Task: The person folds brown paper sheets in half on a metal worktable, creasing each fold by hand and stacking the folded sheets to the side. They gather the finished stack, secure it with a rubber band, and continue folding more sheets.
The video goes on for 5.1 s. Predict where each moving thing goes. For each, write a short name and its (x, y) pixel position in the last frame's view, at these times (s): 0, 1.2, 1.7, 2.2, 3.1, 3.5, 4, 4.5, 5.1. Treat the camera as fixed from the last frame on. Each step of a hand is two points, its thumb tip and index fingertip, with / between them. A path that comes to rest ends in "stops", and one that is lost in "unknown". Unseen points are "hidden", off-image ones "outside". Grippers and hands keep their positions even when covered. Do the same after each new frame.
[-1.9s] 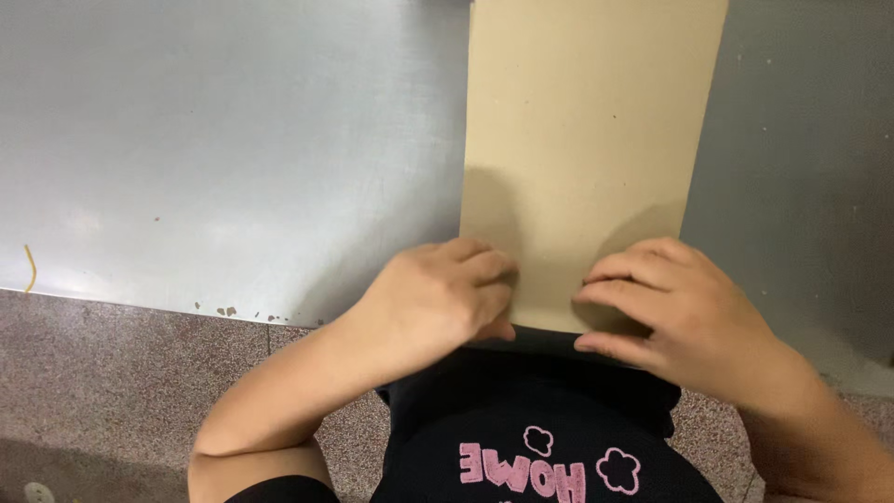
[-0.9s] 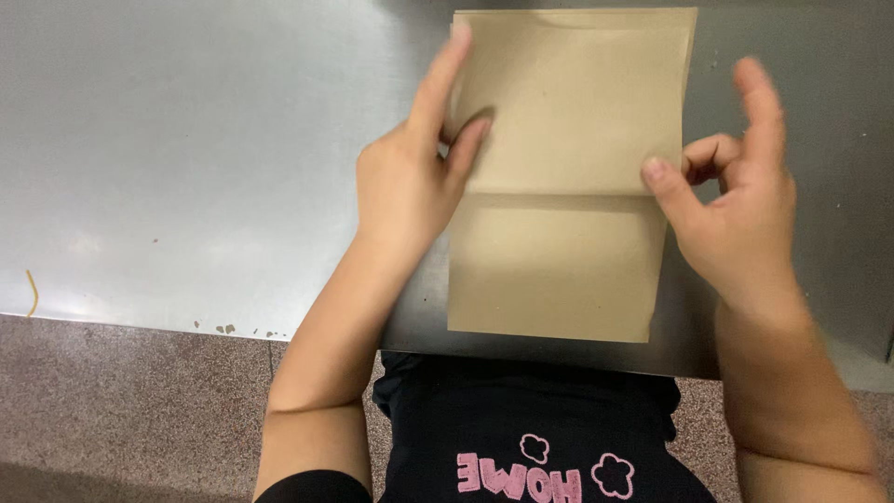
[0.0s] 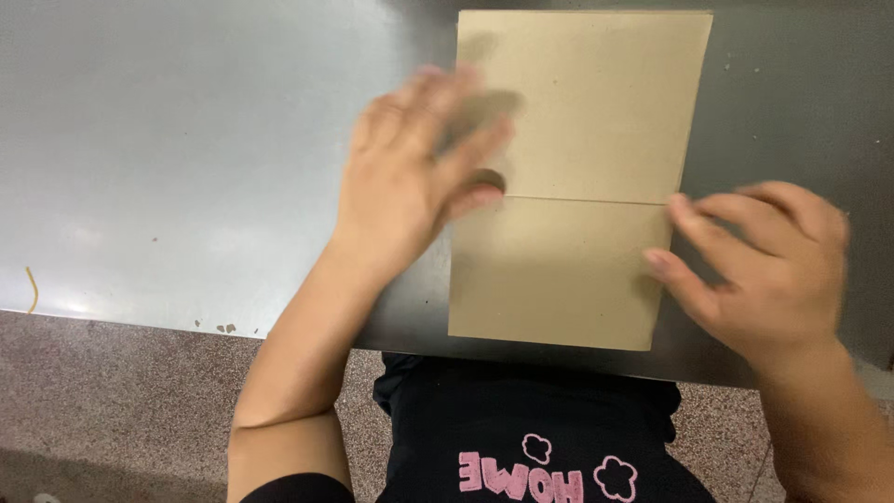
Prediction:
brown paper sheet: (576, 106) (392, 120) stops
brown paper sheet: hidden (587, 201) (592, 134) (597, 139) (342, 197) stops
brown paper sheet: hidden hidden hidden hidden (577, 176) (560, 179) (569, 182) (578, 177) (605, 110)
left hand: (487, 197)/(497, 120) (497, 240)/(508, 215) (513, 177)/(504, 127) (510, 217)/(495, 138) (336, 261)/(332, 242) (489, 341)/(479, 318) (496, 350)/(494, 309) (501, 353)/(511, 308) (511, 159)/(472, 119)
right hand: (649, 256)/(680, 210) (658, 342)/(655, 261) (677, 189)/(746, 97) (646, 264)/(654, 238) (579, 357)/(571, 323) (568, 347)/(566, 326) (580, 355)/(579, 329) (595, 347)/(599, 334) (679, 184)/(743, 118)

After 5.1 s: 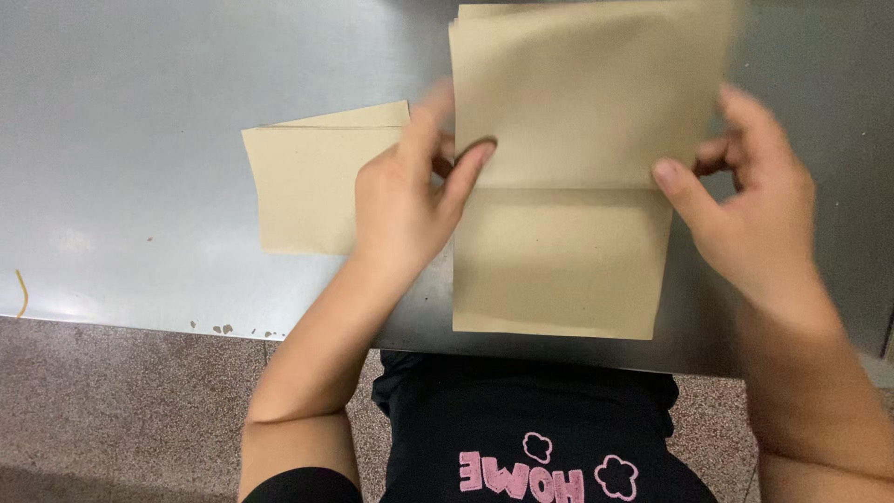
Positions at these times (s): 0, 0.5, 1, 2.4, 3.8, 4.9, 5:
brown paper sheet: (580, 101) (572, 96) (575, 96) (374, 186) stops
brown paper sheet: hidden hidden hidden (617, 150) (606, 144) (621, 85) (628, 83)
left hand: (489, 150)/(449, 112) (513, 163)/(473, 104) (507, 193)/(522, 147) (529, 313)/(535, 291) (516, 195)/(515, 175) (521, 171)/(521, 102) (549, 191)/(573, 159)
right hand: (655, 172)/(712, 105) (560, 202)/(567, 162) (666, 234)/(694, 199) (620, 333)/(608, 311) (678, 272)/(705, 202) (684, 216)/(708, 179) (697, 244)/(732, 196)

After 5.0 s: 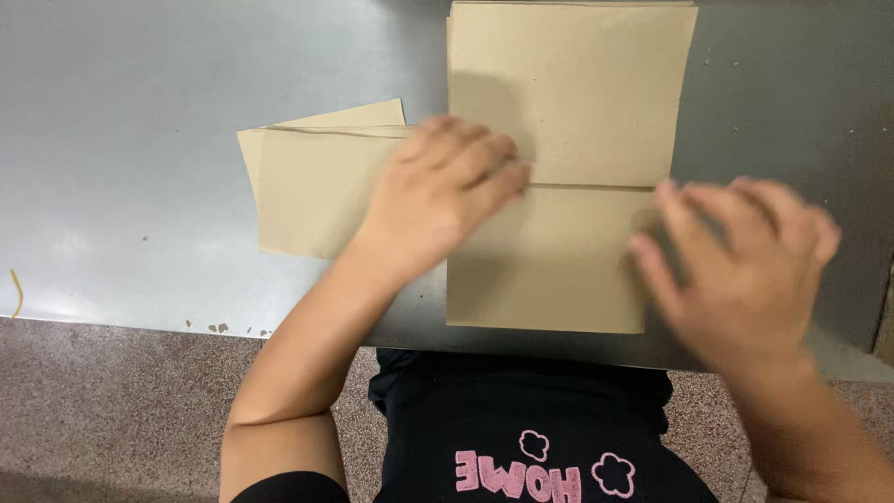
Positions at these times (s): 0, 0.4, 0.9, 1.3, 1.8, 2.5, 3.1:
brown paper sheet: (567, 95) (504, 112) (351, 205) stops
brown paper sheet: hidden hidden (568, 163) (558, 164) (558, 160) (547, 102) (543, 108)
left hand: (506, 194)/(523, 164) (423, 194)/(441, 156) (376, 277)/(370, 246) (486, 347)/(483, 317) (501, 297)/(487, 282) (464, 122)/(461, 109) (486, 179)/(454, 93)
right hand: (647, 241)/(673, 196) (576, 339)/(574, 305) (577, 339)/(567, 306) (567, 333)/(559, 306) (585, 319)/(573, 300) (624, 153)/(690, 89) (541, 232)/(547, 192)

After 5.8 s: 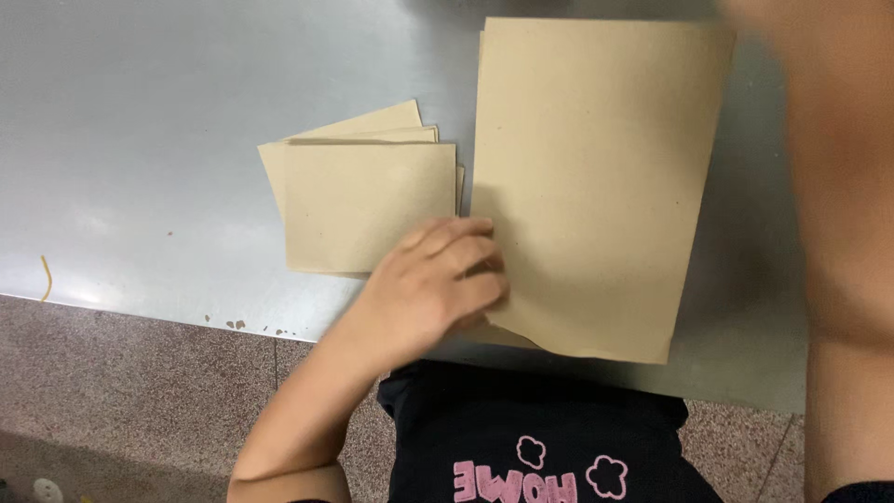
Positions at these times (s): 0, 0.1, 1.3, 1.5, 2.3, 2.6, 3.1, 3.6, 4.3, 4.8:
brown paper sheet: (591, 189) (592, 186) (588, 119) (588, 116) (403, 154) (371, 201) stops
brown paper sheet: hidden hidden hidden hidden (601, 175) (601, 175) (604, 177) (610, 174) (622, 102) (625, 106)
left hand: (484, 304)/(500, 284) (483, 282)/(508, 260) (532, 188)/(491, 126) (532, 205)/(484, 116) (356, 235)/(367, 221) (371, 270)/(370, 251) (535, 343)/(528, 323) (512, 302)/(521, 266) (516, 142)/(517, 110) (540, 185)/(492, 101)

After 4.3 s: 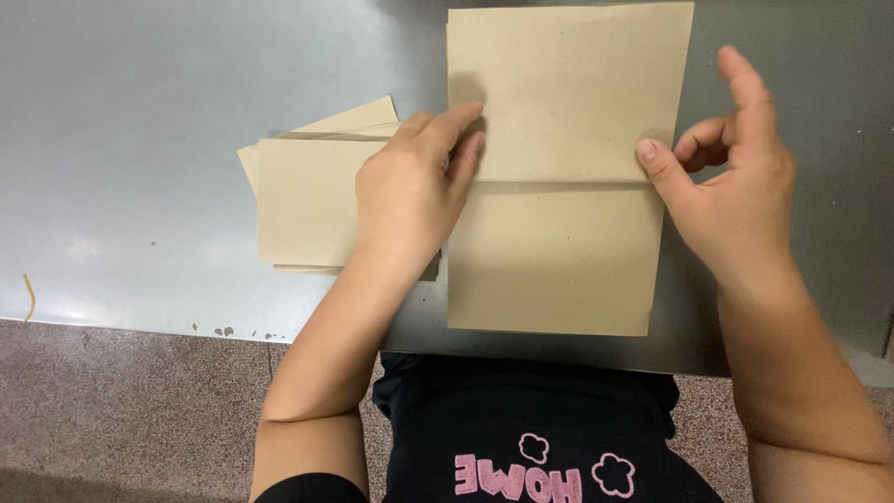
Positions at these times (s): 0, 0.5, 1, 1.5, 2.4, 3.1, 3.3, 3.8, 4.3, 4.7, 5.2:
brown paper sheet: (566, 95) (563, 97) (550, 96) (333, 185) (333, 185) (333, 185) (333, 185) hidden hidden hidden hidden
brown paper sheet: hidden hidden hidden (562, 153) (564, 74) (566, 68) (565, 65) (343, 201) (308, 203) stops
brown paper sheet: hidden hidden hidden hidden hidden hidden hidden (563, 140) (568, 139) (564, 143) (584, 76)
left hand: (476, 138)/(474, 109) (502, 177)/(451, 101) (461, 191)/(487, 146) (314, 258)/(322, 235) (478, 121)/(461, 72) (493, 164)/(486, 113) (500, 177)/(522, 137) (316, 260)/(328, 244) (502, 315)/(505, 286) (494, 310)/(500, 291) (483, 142)/(456, 106)
right hand: (650, 145)/(723, 67) (566, 237)/(575, 192) (569, 339)/(569, 292) (575, 320)/(571, 298) (654, 140)/(693, 64) (654, 229)/(684, 174) (596, 311)/(601, 270) (575, 319)/(569, 294) (582, 318)/(572, 287) (585, 319)/(570, 285) (651, 199)/(675, 117)

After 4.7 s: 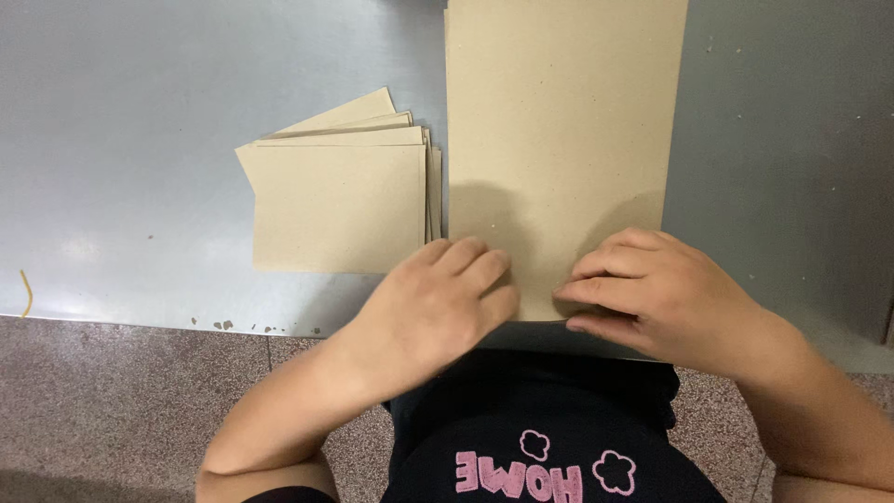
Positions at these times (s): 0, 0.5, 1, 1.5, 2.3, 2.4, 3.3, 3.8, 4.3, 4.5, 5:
brown paper sheet: (560, 156) (583, 89) (566, 85) (567, 87) (355, 208) (316, 207) stops
brown paper sheet: hidden hidden hidden hidden (567, 155) (567, 155) (563, 157) (582, 127) (558, 84) stops
left hand: (486, 319)/(493, 301) (480, 152)/(455, 117) (508, 160)/(478, 110) (492, 179)/(493, 136) (307, 263)/(317, 253) (323, 260)/(332, 247) (486, 311)/(489, 293) (484, 171)/(464, 97) (485, 129)/(479, 94) (507, 160)/(475, 108) (477, 185)/(499, 138)
right hand: (575, 330)/(562, 296) (644, 214)/(670, 134) (549, 192)/(536, 173) (660, 225)/(677, 197) (570, 327)/(562, 299) (572, 327)/(560, 297) (577, 330)/(565, 295) (641, 214)/(690, 122) (647, 133)/(727, 44) (577, 180)/(585, 147) (651, 213)/(667, 186)

